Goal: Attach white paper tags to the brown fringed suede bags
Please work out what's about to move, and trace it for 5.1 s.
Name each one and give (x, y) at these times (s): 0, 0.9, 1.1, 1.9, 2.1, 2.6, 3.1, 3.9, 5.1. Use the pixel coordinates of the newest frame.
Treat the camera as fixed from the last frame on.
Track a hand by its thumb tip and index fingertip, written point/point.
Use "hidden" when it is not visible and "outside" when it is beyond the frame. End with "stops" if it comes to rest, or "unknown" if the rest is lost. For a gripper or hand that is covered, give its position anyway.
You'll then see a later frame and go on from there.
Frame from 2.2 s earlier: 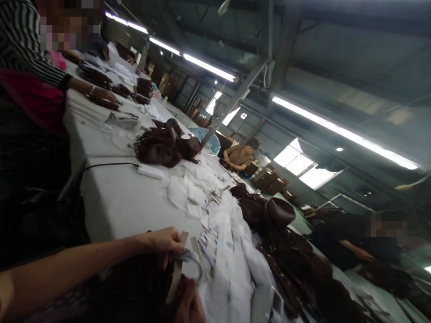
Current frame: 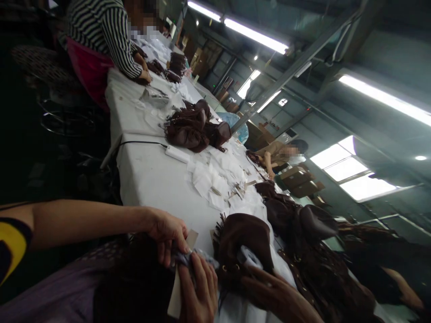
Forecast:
brown fringed suede bag: (135, 285) (138, 277) (137, 277) (136, 278) (137, 278) (132, 274) (138, 277) (137, 276) (164, 284)
coiled strap in plastic wrap: (189, 260) (182, 260) (181, 264) (182, 256) (182, 252) (180, 247) (186, 249) (189, 255) (184, 261)
white paper tag strip: (182, 274) (192, 246) (189, 249) (185, 249) (186, 244) (186, 246) (191, 247) (188, 243) (178, 247)
left hand: (187, 258)/(184, 255) (181, 261)/(186, 258) (177, 262)/(183, 253) (175, 269)/(201, 247) (176, 264)/(197, 240) (188, 240)/(193, 243) (191, 240)/(196, 237) (185, 250)/(195, 244) (181, 248)/(182, 236)
right hand: (187, 283)/(178, 265) (189, 252)/(188, 260) (187, 252)/(191, 246) (189, 259)/(184, 264) (190, 256)/(181, 259) (190, 261)/(187, 241) (191, 257)/(188, 250) (191, 253)/(197, 240) unknown

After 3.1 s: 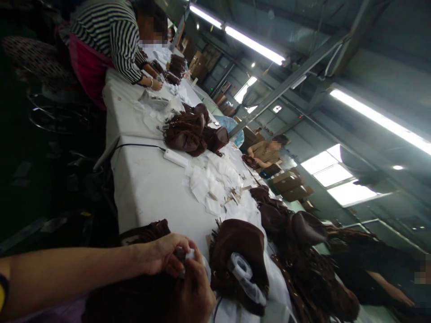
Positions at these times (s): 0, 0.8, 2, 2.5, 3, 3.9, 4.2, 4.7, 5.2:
brown fringed suede bag: (135, 289) (134, 288) (160, 294) (162, 295) (165, 296) (141, 286) (141, 285) (138, 284) (136, 283)
coiled strap in plastic wrap: (184, 258) (187, 264) (181, 269) (182, 270) (183, 270) (197, 264) (195, 264) (195, 267) (194, 261)
white paper tag strip: (189, 256) (186, 252) (175, 254) (176, 255) (177, 257) (187, 257) (187, 259) (187, 261) (186, 255)
left hand: (190, 249)/(194, 246) (183, 260)/(193, 252) (178, 256)/(179, 243) unknown
right hand: (189, 267)/(187, 260) (189, 263)/(195, 249) unknown

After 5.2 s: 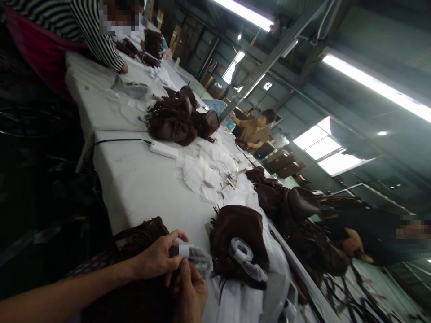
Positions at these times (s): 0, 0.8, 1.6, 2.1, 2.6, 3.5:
brown fringed suede bag: (131, 289) (129, 291) (132, 288) (133, 287) (133, 289) (140, 296)
coiled strap in plastic wrap: (192, 255) (189, 250) (189, 249) (189, 249) (191, 251) (190, 265)
white paper tag strip: (184, 250) (181, 244) (179, 242) (180, 243) (181, 245) (179, 261)
left hand: (182, 257)/(187, 244) (179, 248)/(185, 237) (178, 246)/(184, 238) (179, 248)/(185, 239) (178, 252)/(186, 238) (179, 248)/(188, 249)
right hand: (187, 259)/(178, 266) (186, 258)/(184, 255) (182, 250)/(175, 257) (182, 250)/(176, 260) (180, 259)/(176, 259) (201, 292)/(209, 274)

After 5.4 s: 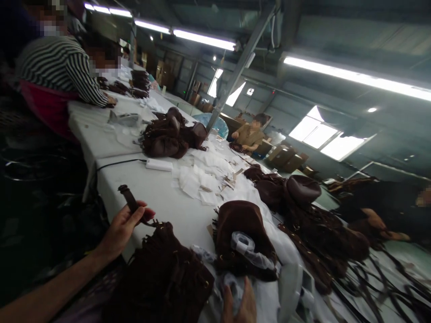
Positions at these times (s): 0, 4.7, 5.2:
coiled strap in plastic wrap: (232, 289) outside outside
right hand: (231, 284)/(244, 273) outside outside

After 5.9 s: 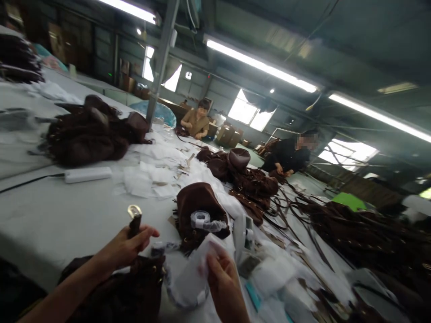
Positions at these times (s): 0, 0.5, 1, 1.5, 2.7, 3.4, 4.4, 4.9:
brown fringed suede bag: (121, 292) (97, 309) (95, 322) outside (86, 318) (85, 316) hidden hidden
brown strap with gold buckle: (135, 222) (144, 244) (140, 241) (138, 242) (151, 269) (144, 264) hidden hidden
translucent white protective sleeve: (199, 267) (164, 252) (157, 257) (153, 262) (177, 251) (170, 254) hidden hidden
left hand: (153, 229)/(155, 236) (157, 258)/(148, 267) (153, 255)/(148, 264) (152, 252)/(141, 265) (145, 281)/(147, 274) (146, 267)/(152, 262) unknown
right hand: (208, 253)/(205, 243) (156, 266)/(151, 267) (152, 266)/(148, 266) (153, 260)/(141, 267) (180, 249)/(176, 256) (169, 252)/(168, 256) unknown

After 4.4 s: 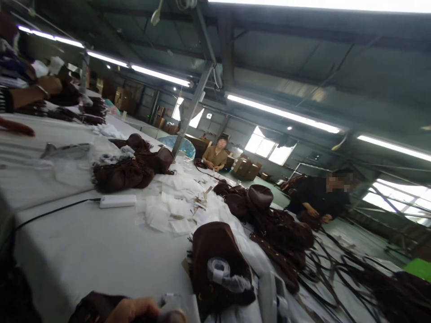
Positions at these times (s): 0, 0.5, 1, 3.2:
brown fringed suede bag: hidden hidden outside (101, 316)
brown strap with gold buckle: hidden hidden (165, 289) (163, 269)
translucent white protective sleeve: hidden hidden (177, 289) (170, 269)

